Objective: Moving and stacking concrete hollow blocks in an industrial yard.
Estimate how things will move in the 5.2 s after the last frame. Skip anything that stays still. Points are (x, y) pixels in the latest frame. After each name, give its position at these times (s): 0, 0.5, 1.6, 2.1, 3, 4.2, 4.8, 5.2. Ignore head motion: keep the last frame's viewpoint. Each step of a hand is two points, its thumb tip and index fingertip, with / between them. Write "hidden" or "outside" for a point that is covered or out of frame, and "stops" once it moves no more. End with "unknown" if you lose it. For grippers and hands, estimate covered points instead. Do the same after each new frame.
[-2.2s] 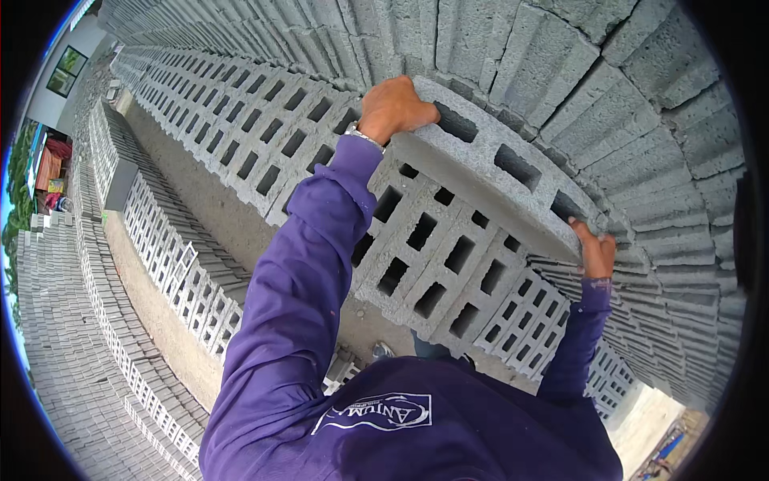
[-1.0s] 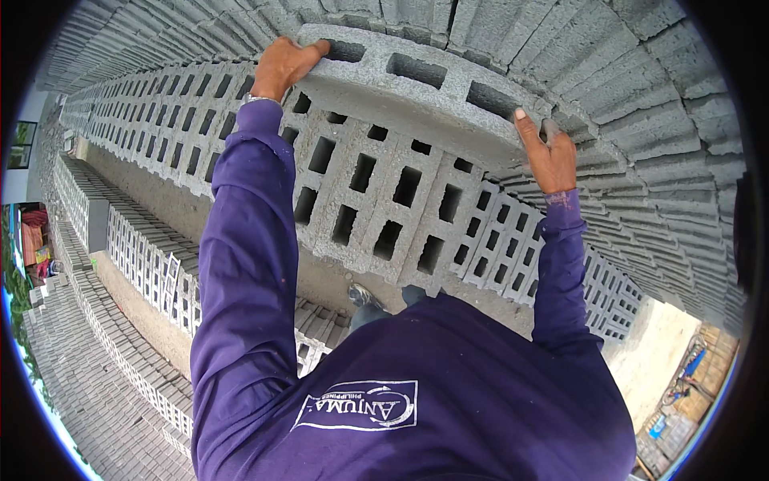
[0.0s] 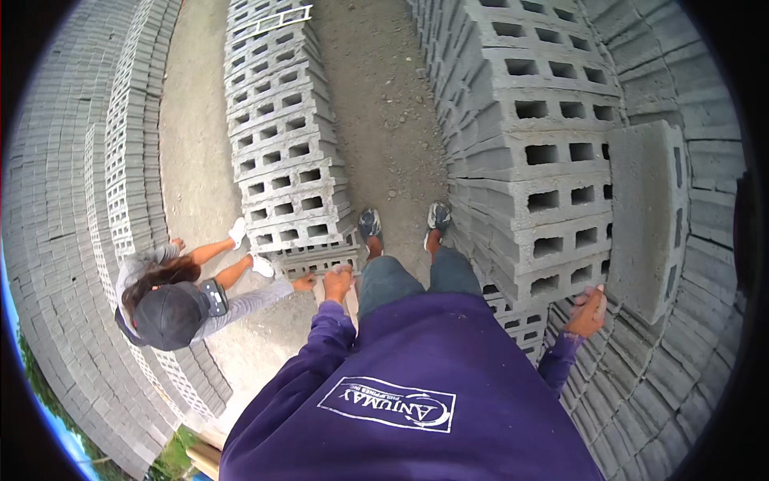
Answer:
gray concrete hollow block: (291, 236) (291, 236) (330, 269) (545, 253) (626, 227) hidden (619, 225) (619, 225)
gray concrete hollow block: (285, 210) (285, 210) (285, 210) (285, 210) (285, 210) (285, 210) (318, 238) (370, 260)
left hand: (346, 268)/(351, 270) (299, 258)/(295, 254) (272, 289)/(264, 291) (452, 133)/(418, 115) (638, 146)/(625, 121) (252, 226)/(242, 229) (274, 252)/(267, 256) (278, 224)/(267, 218)
right hand: (600, 287)/(586, 289) (360, 247)/(372, 240) (394, 271)/(414, 273) (579, 332)/(572, 340) (618, 311)/(609, 322) (331, 223)/(355, 216) (374, 240)/(394, 236) (452, 313)/(466, 319)

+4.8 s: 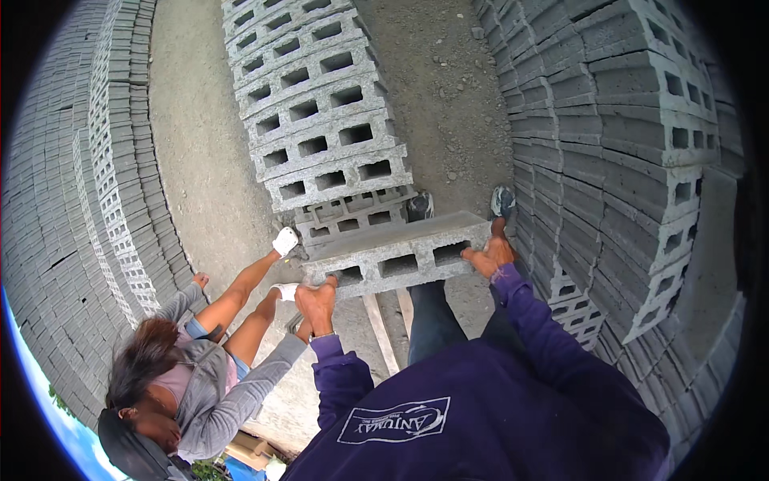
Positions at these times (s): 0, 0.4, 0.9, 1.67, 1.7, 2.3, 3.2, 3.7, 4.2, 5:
gray concrete hollow block: (394, 257) (544, 339) (709, 326) (712, 286) (712, 288) (716, 289) hidden hidden (720, 294) (720, 294)
gray concrete hollow block: (332, 180) hidden hidden hidden hidden hidden (331, 183) (369, 237) (556, 357) (700, 310)
left hand: (330, 278)/(319, 281) (409, 313)/(375, 296) unknown
right hand: (465, 253)/(484, 244) (605, 374)/(605, 369) (672, 375)/(659, 386) (677, 347)/(664, 368) (678, 348)/(664, 371) (693, 362)/(676, 347) (384, 174)/(415, 164) (442, 222)/(459, 220) (585, 374)/(587, 378) (650, 367)/(635, 385)

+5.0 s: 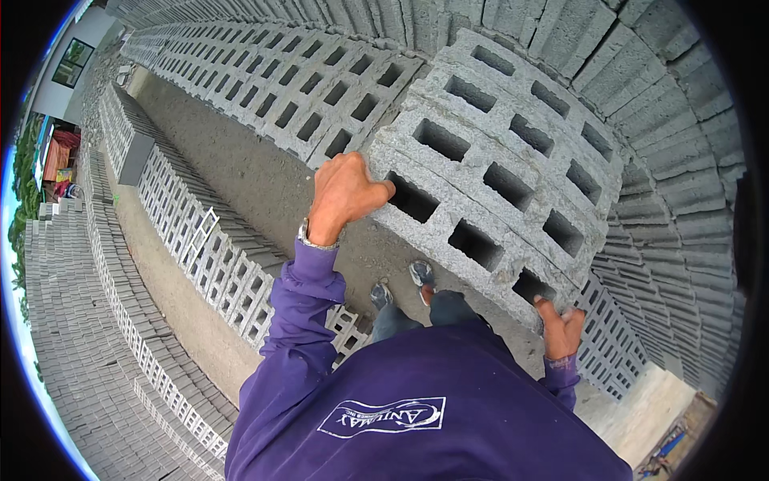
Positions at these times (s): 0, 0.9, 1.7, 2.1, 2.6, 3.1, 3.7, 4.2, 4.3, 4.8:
gray concrete hollow block: (475, 244) (436, 241) (472, 243) (462, 237) (462, 237) (462, 237) hidden hidden hidden hidden
left hand: (381, 189)/(353, 190) (370, 182)/(372, 158) (315, 183)/(321, 172) (420, 97)/(418, 75) (361, 189)/(365, 162) (326, 299)/(327, 298) (308, 311)/(314, 312) (309, 300)/(316, 300) (316, 309)/(324, 309) (324, 313)/(333, 312)
right hand: (537, 301)/(552, 320) (600, 308)/(600, 298) (587, 306)/(589, 294) (576, 313)/(583, 303) (585, 308)/(590, 304) (384, 211)/(387, 175) (280, 279)/(284, 261) (256, 220)/(257, 216) (238, 224)/(236, 219) (228, 225)/(226, 225)

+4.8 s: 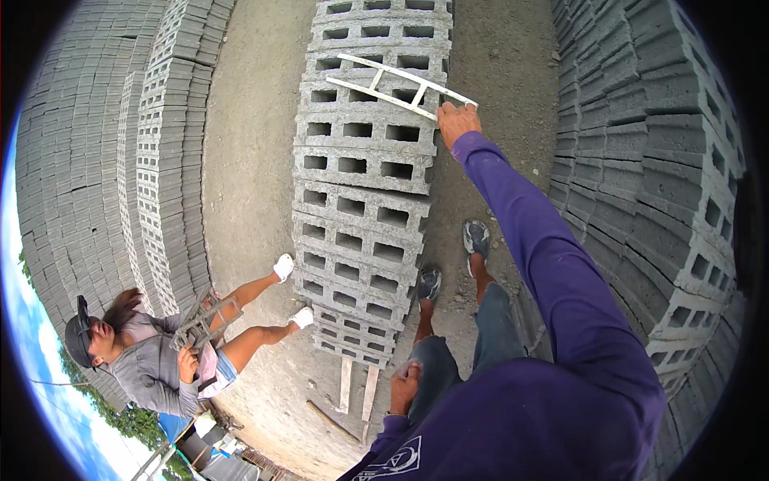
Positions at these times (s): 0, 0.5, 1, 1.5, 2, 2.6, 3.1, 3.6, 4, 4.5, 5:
white ladder-shaped metal frame: (402, 88) (450, 224) (484, 293) (477, 271) (496, 292) (488, 262) (505, 273) (496, 254) (440, 181) (371, 152) (371, 152)
gray concrete hollow block: (345, 301) (345, 301) (338, 293) (343, 300) (342, 295) (338, 271) (342, 235) (342, 235) (342, 235) (348, 293) (367, 324)
left hand: (414, 365)/(417, 361) (392, 333)/(383, 321) (407, 308)/(383, 306) (387, 322)/(374, 322) (400, 316)/(383, 311) (402, 293)/(381, 299) (405, 271)/(386, 261) (396, 276)/(384, 263) (339, 322)/(334, 317) (307, 279)/(297, 271) (316, 328)/(310, 325)
right hand: (449, 122)/(444, 114) (464, 268)/(465, 265) (464, 303)/(456, 310) (460, 283)/(444, 291) (480, 302)/(471, 305) (474, 274)/(459, 285) (488, 286)/(476, 291) (484, 295)/(488, 297) (449, 217)/(466, 206) (389, 319)/(410, 320) (417, 341)/(434, 341)

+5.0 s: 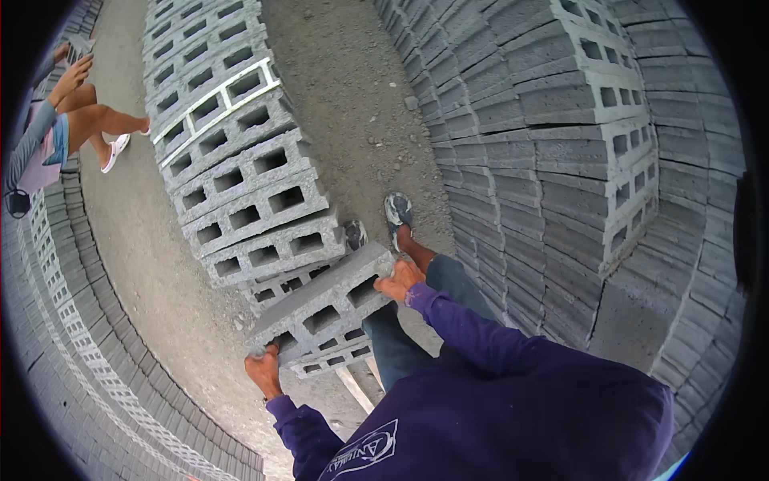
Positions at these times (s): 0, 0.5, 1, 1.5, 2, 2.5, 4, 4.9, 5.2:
gray concrete hollow block: (320, 308) (546, 319) (677, 258) (677, 253) (666, 253) (668, 238) hidden (695, 251) (695, 251)
gray concrete hollow block: (267, 254) hidden hidden hidden hidden hidden (274, 262) (660, 230) (724, 204)
left hand: (272, 346)/(266, 348) (407, 386)/(386, 399) (629, 334)/(596, 348) (570, 253)/(541, 252) (587, 247)/(589, 242) (583, 239)/(585, 236) (227, 282)/(222, 291) (475, 384)/(444, 389) (653, 292)/(630, 297)
right hand: (377, 283)/(395, 274) (649, 315)/(656, 310) (695, 227)/(699, 229) (684, 252)/(697, 239) (674, 249)/(680, 240) (677, 234)/(682, 225) (282, 264)/(309, 255) (647, 245)/(661, 226) (697, 208)/(705, 213)

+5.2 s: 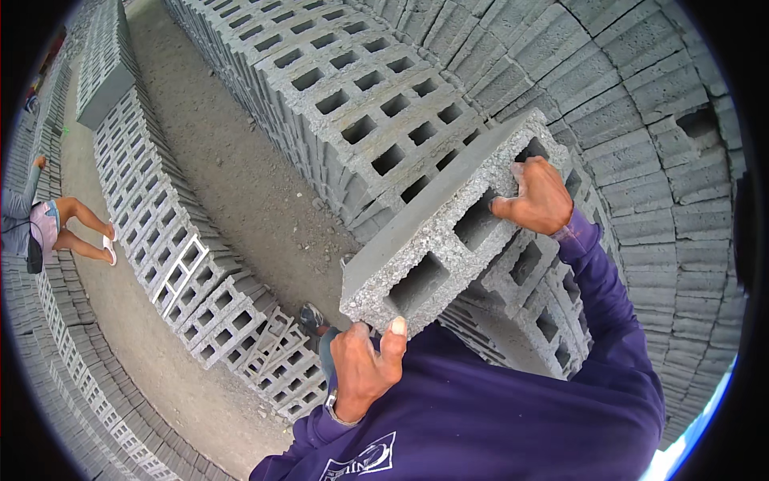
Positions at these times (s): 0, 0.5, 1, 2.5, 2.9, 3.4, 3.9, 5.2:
gray concrete hollow block: (454, 219) (496, 195) (503, 175) hidden hidden (502, 193) stops
gray concrete hollow block: hidden hidden hidden (239, 334) (262, 330) (287, 265) (438, 169) (478, 163)
left hand: (402, 327)/(372, 338) (379, 272)/(396, 275) (404, 239)/(410, 236) (215, 357)/(215, 361) (244, 369)/(246, 378) (244, 351)/(249, 375) (393, 250)/(361, 264) (366, 202)/(371, 220)
right hand: (498, 207)/(527, 196) (528, 190)/(543, 171) (537, 185)/(549, 161) (237, 339)/(258, 328) (271, 317)/(285, 307) (307, 263)/(331, 242) (481, 153)/(496, 135) (519, 133)/(526, 119)

